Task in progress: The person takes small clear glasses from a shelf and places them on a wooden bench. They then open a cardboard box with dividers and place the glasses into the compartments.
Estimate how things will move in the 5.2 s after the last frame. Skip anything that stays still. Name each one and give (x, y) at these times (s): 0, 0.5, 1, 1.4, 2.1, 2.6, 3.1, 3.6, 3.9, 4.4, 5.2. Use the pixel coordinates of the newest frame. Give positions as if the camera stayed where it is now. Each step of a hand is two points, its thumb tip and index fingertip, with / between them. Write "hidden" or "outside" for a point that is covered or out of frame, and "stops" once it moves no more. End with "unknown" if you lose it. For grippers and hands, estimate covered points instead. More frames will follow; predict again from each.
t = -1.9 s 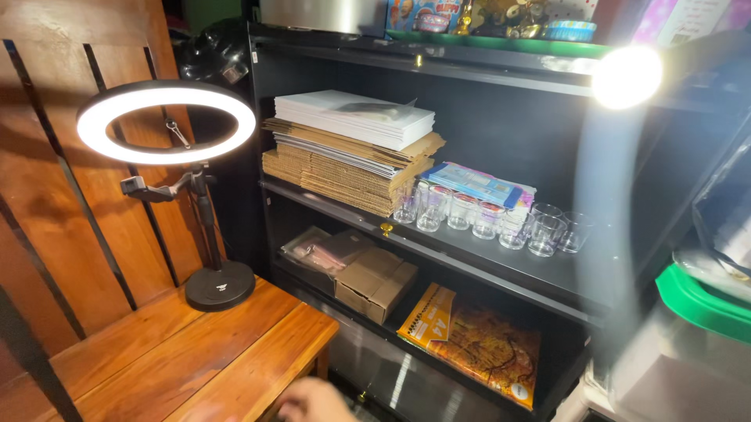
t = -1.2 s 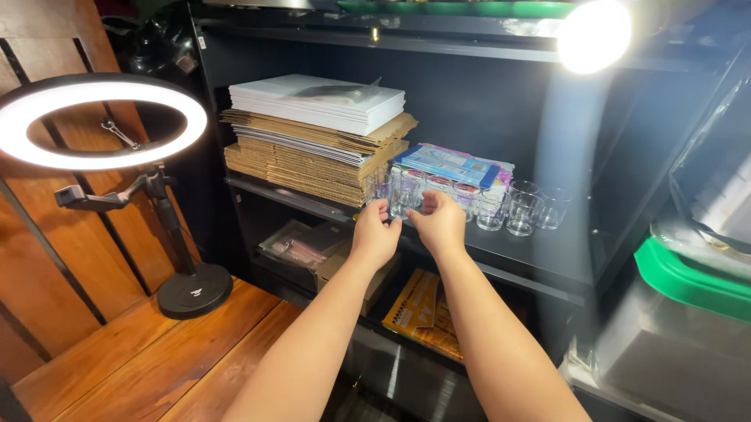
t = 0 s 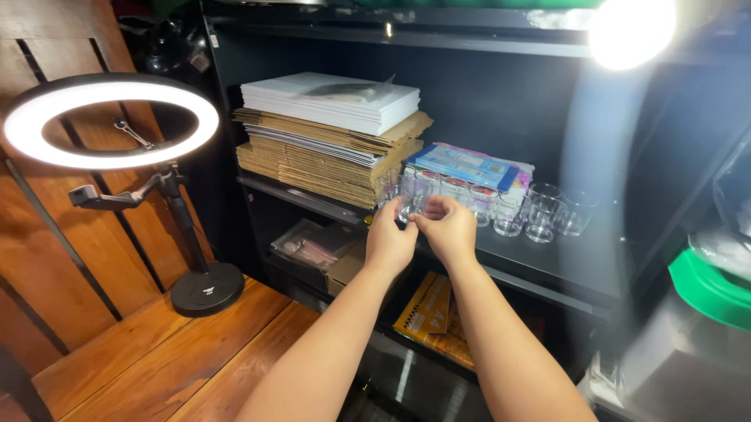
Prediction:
small clear glass: (410, 202) (315, 223) (241, 279) (247, 307) (238, 296) stops
left hand: (413, 224)/(398, 200) (321, 252)/(299, 225) (249, 305)/(230, 283) (251, 332)/(236, 311) (247, 324)/(227, 301) (247, 328)/(229, 304) (246, 342)/(222, 325) (334, 336)/(335, 320) (416, 293)/(422, 270) (512, 253)/(516, 230) (529, 240)/(528, 222)
right hand: (413, 219)/(429, 201) (310, 244)/(329, 221) (240, 298)/(254, 273) (244, 321)/(257, 302) (245, 317)/(252, 294) (247, 320)/(251, 297) (253, 341)/(264, 315) (338, 333)/(333, 319) (423, 286)/(422, 267) (535, 229)/(563, 217) (534, 240)/(556, 226)

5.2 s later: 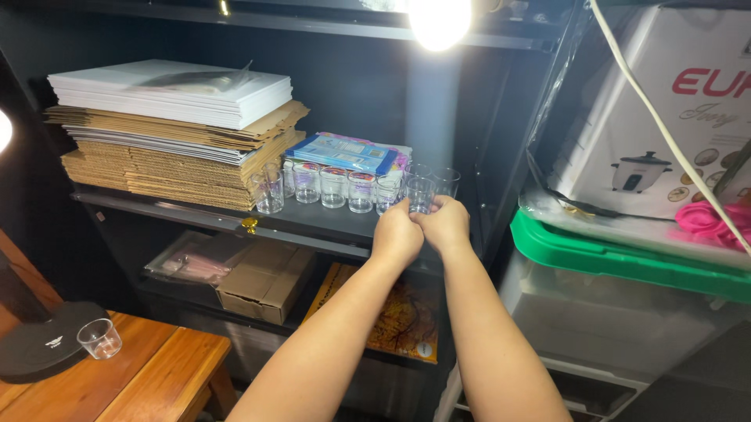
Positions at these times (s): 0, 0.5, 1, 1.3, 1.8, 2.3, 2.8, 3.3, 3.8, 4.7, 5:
small clear glass: (420, 196) (422, 196) (426, 202) (395, 212) (224, 267) (138, 337) (139, 346) (136, 343) (124, 345) (126, 346) (131, 351)
left hand: (409, 218)/(408, 200) (413, 227)/(407, 201) (413, 239)/(408, 205) (384, 261)/(374, 220) (235, 322)/(199, 284) (148, 383)/(116, 354) (143, 380)/(121, 354) (136, 381)/(117, 353) (128, 385)/(106, 356) (130, 390)/(107, 362) (126, 392)/(116, 379)
right hand: (416, 217)/(434, 201) (419, 216)/(437, 199) (415, 220)/(437, 209) (381, 233)/(408, 213) (212, 296)/(242, 264) (126, 362)/(149, 328) (127, 369)/(148, 338) (130, 363)/(146, 336) (126, 363)/(138, 334) (135, 371)/(145, 337) (156, 373)/(164, 338)

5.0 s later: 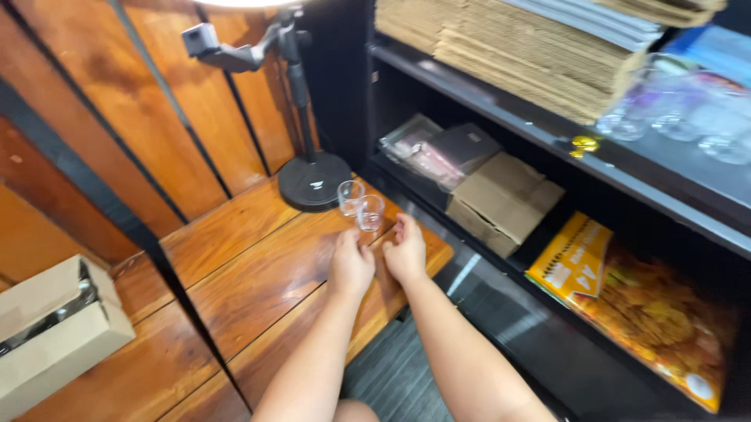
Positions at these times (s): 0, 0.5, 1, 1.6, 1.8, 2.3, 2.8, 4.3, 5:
small clear glass: outside outside outside outside outside outside outside (404, 228) (397, 225)
left hand: (363, 248)/(358, 235) (458, 267)/(461, 251) outside outside outside outside outside (409, 266)/(388, 230) (399, 262)/(384, 230)
right hand: (386, 244)/(398, 215) (466, 258)/(461, 241) outside outside outside outside outside (397, 247)/(413, 225) (392, 244)/(409, 225)

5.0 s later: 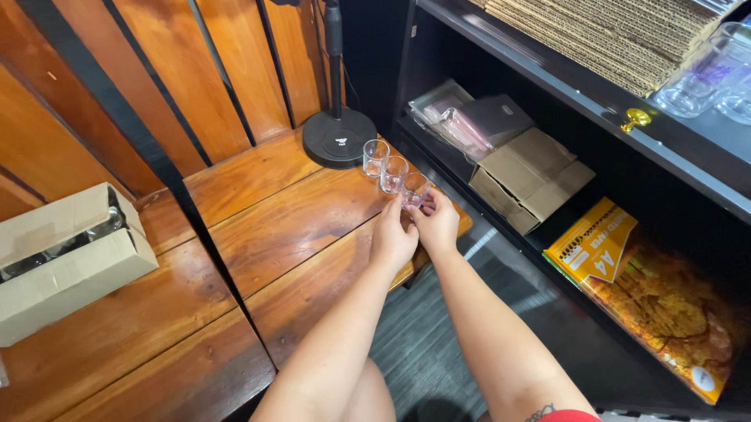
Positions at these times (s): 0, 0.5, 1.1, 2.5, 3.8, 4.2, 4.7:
left hand: (412, 226)/(400, 193) (408, 228)/(401, 195) (407, 231)/(398, 196) (494, 251)/(500, 245) outside outside outside
right hand: (407, 207)/(426, 190) (405, 206)/(424, 188) (406, 207)/(425, 187) (493, 259)/(495, 239) outside outside outside

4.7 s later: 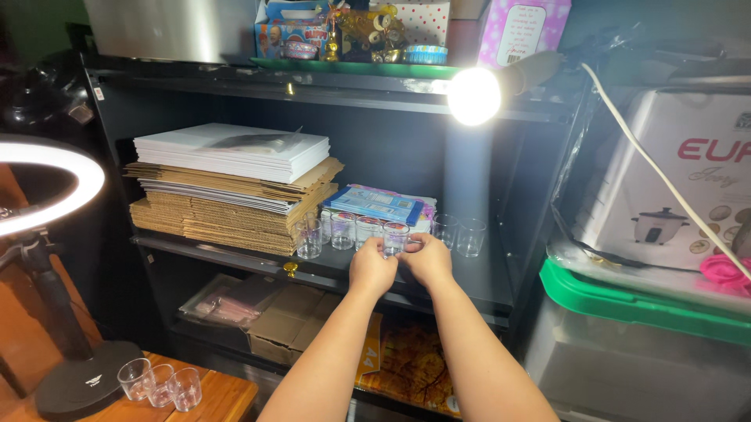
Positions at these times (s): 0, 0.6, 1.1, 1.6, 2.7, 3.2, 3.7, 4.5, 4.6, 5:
small clear glass: (395, 239) (400, 241) (352, 251) (221, 329) (197, 404) (192, 402) (205, 396) stops
left hand: (391, 259)/(383, 245) (397, 263)/(386, 242) (360, 291)/(336, 253) (232, 371)/(201, 338) outside/(181, 414) outside/(173, 412) outside (286, 317)/(280, 295) (296, 298)/(290, 277) (310, 264)/(299, 245)
right hand: (398, 258)/(411, 240) (401, 258)/(413, 241) (354, 272)/(370, 249) (218, 354)/(233, 320) outside/(209, 397) (191, 420)/(209, 393) outside/(231, 394) (307, 290)/(315, 272) (319, 275)/(330, 255) (316, 262)/(336, 241)

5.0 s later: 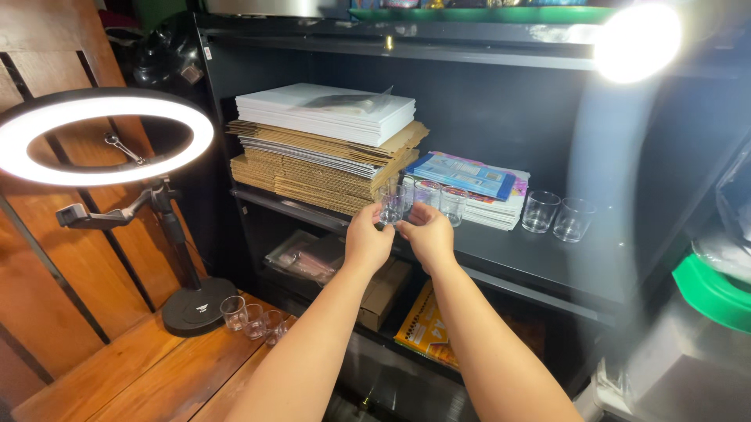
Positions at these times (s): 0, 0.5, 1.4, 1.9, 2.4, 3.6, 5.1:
small clear glass: (393, 205) (389, 204) (378, 213) (266, 277) (205, 341) (207, 329) (207, 328)
left hand: (391, 227)/(381, 208) (388, 226)/(376, 208) (375, 238)/(364, 217) (268, 308)/(249, 285) (210, 369)/(192, 348) (216, 355)/(202, 338) (266, 385)/(262, 373)
right hand: (397, 225)/(417, 206) (389, 225)/(401, 203) (375, 233)/(391, 214) (264, 300)/(283, 276) (208, 361)/(221, 334) (222, 357)/(232, 327) (264, 386)/(265, 375)

